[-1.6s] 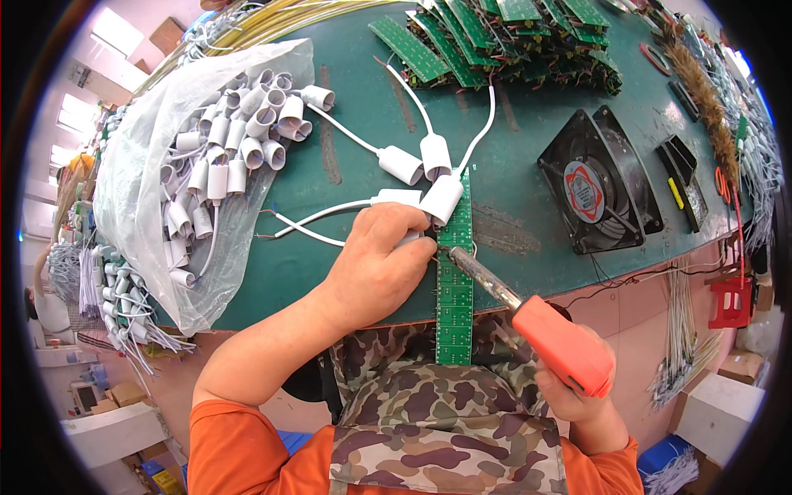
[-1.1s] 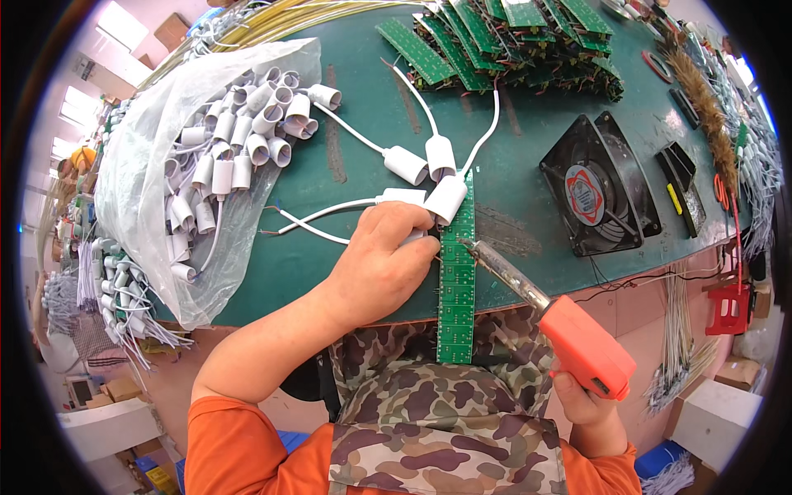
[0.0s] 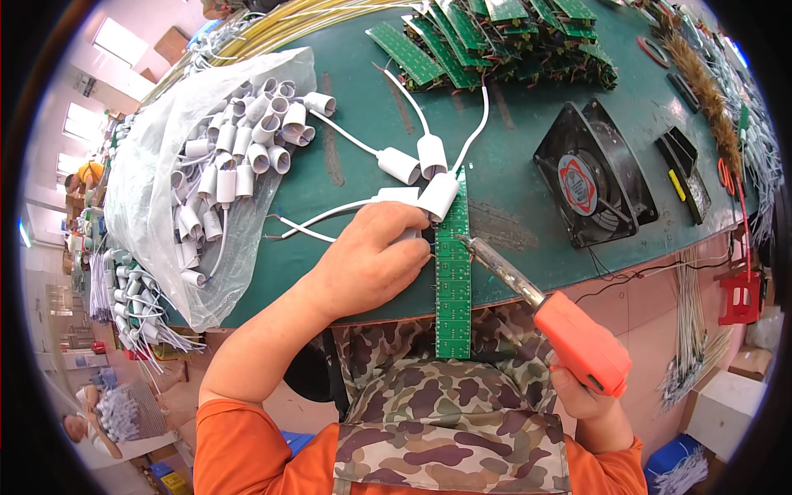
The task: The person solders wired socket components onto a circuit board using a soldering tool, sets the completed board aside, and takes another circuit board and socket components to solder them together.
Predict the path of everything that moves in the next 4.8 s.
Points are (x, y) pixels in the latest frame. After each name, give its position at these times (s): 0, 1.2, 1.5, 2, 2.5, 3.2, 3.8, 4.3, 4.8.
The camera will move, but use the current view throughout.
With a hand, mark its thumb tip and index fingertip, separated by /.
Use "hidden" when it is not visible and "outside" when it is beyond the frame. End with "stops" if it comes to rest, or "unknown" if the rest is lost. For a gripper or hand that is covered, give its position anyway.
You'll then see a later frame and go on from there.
orange soldering gun: (569, 332) (550, 334) (577, 334) (586, 333) (615, 319) (614, 308) (587, 337) (574, 339) (564, 340)
white wired lamp socket: hidden hidden hidden hidden hidden (232, 182) (381, 251) (409, 253) (408, 249)
left hand: (417, 258)/(422, 248) (421, 254)/(425, 249) (420, 253)/(424, 246) (422, 255)/(427, 247) (398, 241)/(405, 215) (243, 181)/(219, 164) (385, 250)/(391, 236) (417, 266)/(430, 257) (417, 267)/(426, 259)
right hand: (541, 376)/(564, 332) (530, 372)/(553, 323) (544, 379)/(561, 339) (553, 376)/(560, 347) (588, 368)/(595, 331) (596, 350)/(603, 320) (557, 374)/(563, 359) (542, 384)/(562, 342) (535, 383)/(556, 339)

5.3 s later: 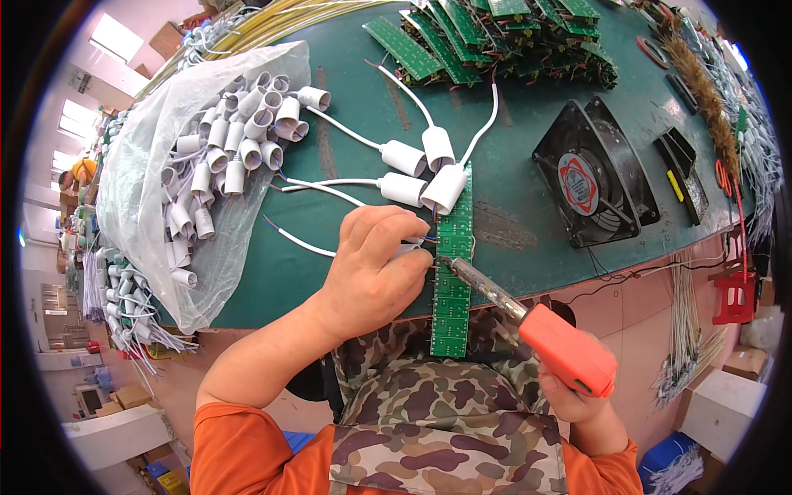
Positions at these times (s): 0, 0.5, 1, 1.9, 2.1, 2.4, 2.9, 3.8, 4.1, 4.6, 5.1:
orange soldering gun: (556, 339) (559, 340) (574, 341) (556, 342) (556, 343) (554, 343) (570, 345) (578, 343) (586, 336) (600, 322) (596, 336)
white wired lamp socket: hidden hidden hidden hidden hidden hidden hidden hidden hidden (226, 163) (255, 205)
left hand: (413, 266)/(425, 258) (412, 266)/(424, 257) (412, 266)/(424, 257) (414, 276)/(419, 262) (414, 277)/(420, 262) (415, 278)/(419, 263) (413, 273)/(423, 263) (411, 273)/(423, 261) (423, 279)/(430, 262) (237, 189)/(251, 169) (256, 221)/(257, 189)
right hand: (529, 383)/(555, 334) (534, 384)/(557, 337) (542, 388)/(562, 344) (529, 387)/(558, 338) (528, 387)/(556, 337) (531, 385)/(556, 337) (540, 386)/(554, 349) (547, 385)/(556, 355) (560, 380)/(567, 357) (582, 366)/(584, 337) (566, 384)/(574, 342)

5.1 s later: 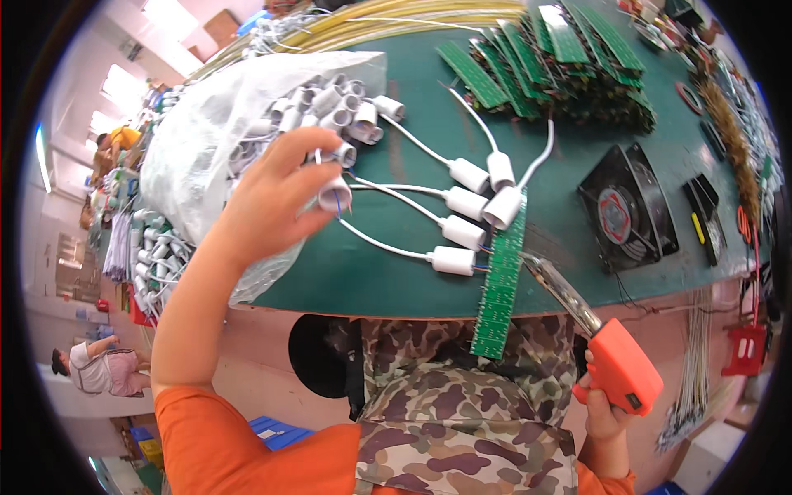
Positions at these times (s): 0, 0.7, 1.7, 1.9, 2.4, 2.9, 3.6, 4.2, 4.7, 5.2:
orange soldering gun: (616, 356) (595, 370) (586, 373) (585, 371) (580, 371) (578, 372) (591, 376) (588, 375) (578, 374) (577, 375)
white wired lamp socket: (332, 193) (438, 275) hidden hidden hidden hidden hidden (461, 274) stops
left hand: (328, 209)/(339, 179) (449, 283)/(459, 280) (459, 290)/(473, 284) (461, 287)/(474, 282) (463, 288)/(474, 283) (464, 289)/(475, 284) (463, 290)/(472, 285) (464, 294)/(467, 290) (465, 290)/(474, 287) (466, 289)/(474, 287)
right hand: (585, 399)/(595, 361) (562, 405)/(573, 379) (552, 411)/(577, 373) (550, 410)/(576, 373) (548, 410)/(577, 368) (547, 410)/(578, 367) (559, 413)/(575, 379) (554, 414)/(579, 376) (548, 412)/(577, 370) (549, 409)/(578, 369)

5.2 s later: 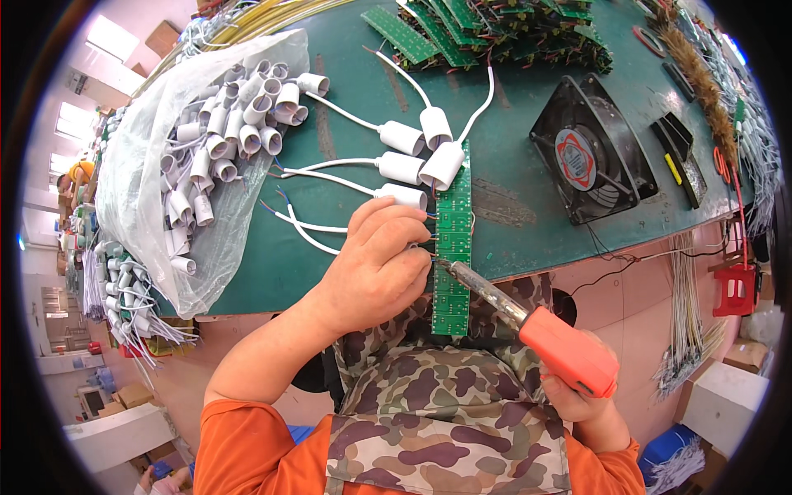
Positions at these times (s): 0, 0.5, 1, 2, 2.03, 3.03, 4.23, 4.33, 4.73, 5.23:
orange soldering gun: (557, 342) (582, 342) (585, 339) (640, 315) (642, 311) (649, 305) (617, 326) (608, 334) (585, 333) (573, 330)
white wired lamp socket: (411, 246) (410, 246) (396, 258) (452, 224) (451, 225) (428, 189) stops
white wired lamp socket: hidden hidden hidden hidden hidden hidden (385, 274) (400, 270) (399, 239) (404, 240)
left hand: (416, 264)/(422, 260) (419, 263)/(419, 262) (393, 271)/(405, 250) (429, 255)/(459, 202) (436, 264)/(465, 203) (248, 151)/(251, 135) (389, 276)/(397, 262) (407, 276)/(413, 262) (416, 255)/(423, 244) (412, 256)/(423, 245)
right hand: (532, 381)/(557, 335) (553, 386)/(565, 344) (557, 377)/(558, 353) (609, 354)/(621, 316) (614, 349)/(627, 313) (626, 344)/(635, 307) (580, 382)/(584, 336) (573, 383)/(580, 339) (554, 371)/(557, 361) (542, 369)/(548, 352)

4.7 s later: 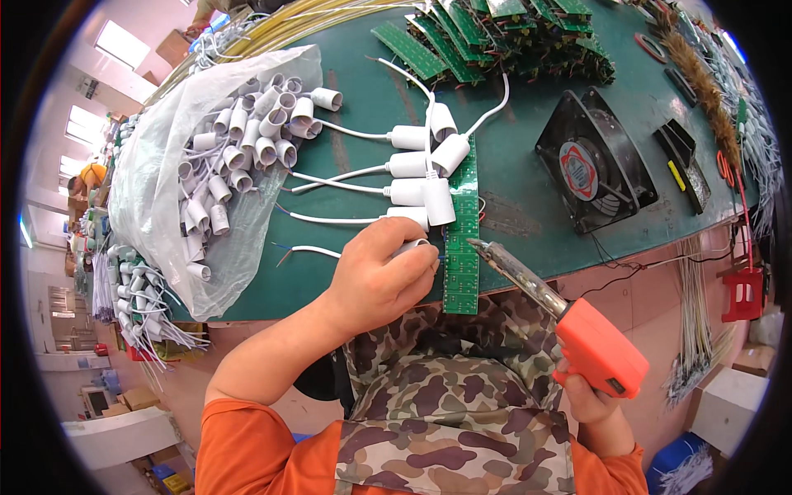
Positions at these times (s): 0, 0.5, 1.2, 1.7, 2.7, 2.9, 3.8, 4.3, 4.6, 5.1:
orange soldering gun: (590, 339) (579, 337) (564, 337) (589, 340) (584, 336) (583, 337) (565, 340) (560, 343) (571, 342) (583, 340)
right hand: (560, 377)/(563, 367) (549, 375)/(554, 358) (536, 386)/(562, 333) (550, 382)/(563, 352) (554, 382)/(571, 341) (550, 385)/(570, 342) (539, 384)/(565, 334) (542, 377)/(565, 331) (546, 383)/(565, 338) (549, 391)/(578, 340)

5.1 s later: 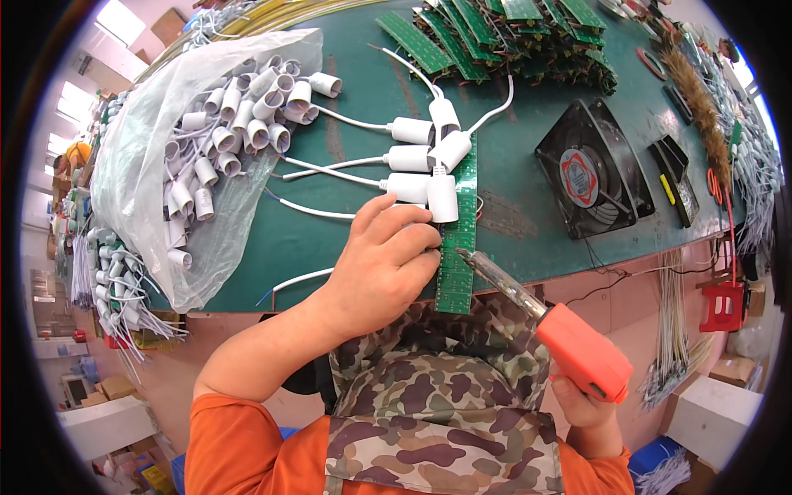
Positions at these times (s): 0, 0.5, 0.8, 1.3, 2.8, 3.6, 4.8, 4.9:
orange soldering gun: (572, 342) (586, 337) (615, 323) (619, 310) (588, 338) (586, 337) (569, 342) (570, 342)
long green circuit board: (459, 226) (463, 224) (480, 210) stops
white wired lamp socket: hidden (417, 233) (441, 212) (429, 212) stops
white wired lamp socket: hidden hidden hidden (205, 201) (395, 243) (414, 241) hidden hidden
left hand: (419, 266)/(428, 260) (394, 251)/(418, 232) (422, 238)/(441, 216) (199, 187)/(209, 167) (406, 259)/(416, 248) (422, 255)/(434, 248) (436, 263)/(452, 252) (436, 263)/(452, 252)
right hand: (538, 391)/(567, 341) (557, 373)/(573, 344) (582, 367)/(594, 339) (599, 347)/(606, 318) (557, 378)/(567, 348) (556, 375)/(560, 352) (543, 379)/(569, 334) (543, 379)/(570, 332)

